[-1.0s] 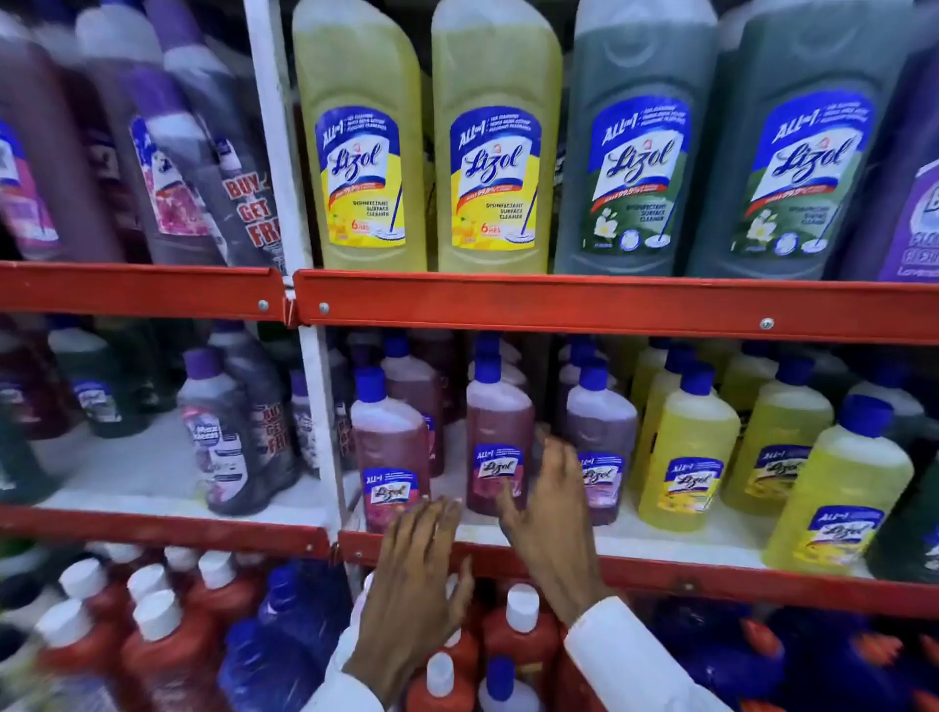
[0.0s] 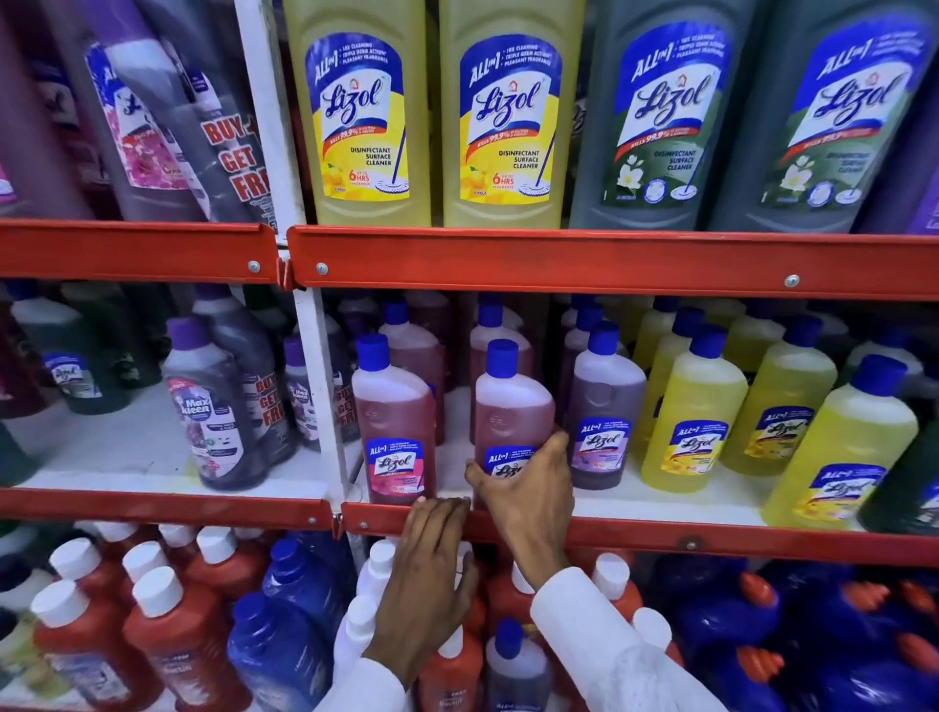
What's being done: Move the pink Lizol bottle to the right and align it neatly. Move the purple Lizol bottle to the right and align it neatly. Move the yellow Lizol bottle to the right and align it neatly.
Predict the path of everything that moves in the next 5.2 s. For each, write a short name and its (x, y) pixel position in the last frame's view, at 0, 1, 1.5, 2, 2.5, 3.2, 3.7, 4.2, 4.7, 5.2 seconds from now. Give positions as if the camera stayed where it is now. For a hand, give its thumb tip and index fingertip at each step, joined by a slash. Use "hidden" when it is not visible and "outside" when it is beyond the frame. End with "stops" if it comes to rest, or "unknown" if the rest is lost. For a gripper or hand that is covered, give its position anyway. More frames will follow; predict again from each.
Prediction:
purple Lizol bottle: (603, 410) (605, 412) (615, 430) stops
yellow Lizol bottle: (694, 414) (694, 414) (694, 414) (698, 407) (715, 431) (719, 441) stops
left hand: (468, 558)/(465, 507) (466, 552)/(463, 506) (469, 549)/(464, 507) (470, 549)/(463, 509) (476, 549)/(464, 510) (479, 535)/(466, 494) (497, 498)/(485, 454) (486, 495)/(468, 456) (463, 499)/(462, 466) (589, 502)/(562, 464)
right hand: (465, 463)/(538, 438) (555, 442)/(634, 417) (561, 468)/(650, 439) (645, 447)/(724, 437) (660, 469)/(735, 459) (619, 525)/(633, 488) (533, 526)/(534, 467) (530, 520)/(527, 458) (588, 524)/(577, 494) (627, 528)/(630, 466)

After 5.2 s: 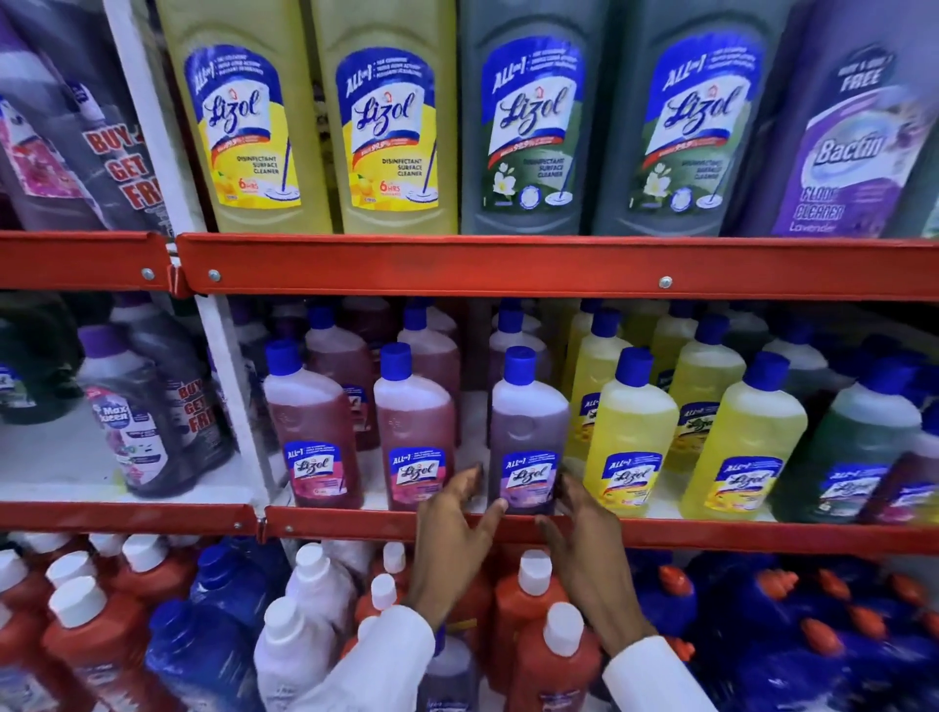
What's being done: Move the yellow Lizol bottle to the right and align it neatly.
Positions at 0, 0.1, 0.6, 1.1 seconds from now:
left hand: (503, 499)/(481, 463) (505, 499)/(491, 465) (502, 503)/(487, 468) (609, 513)/(600, 476)
right hand: (542, 525)/(547, 464) (544, 521)/(548, 464) (552, 519)/(568, 475) (639, 525)/(661, 473)

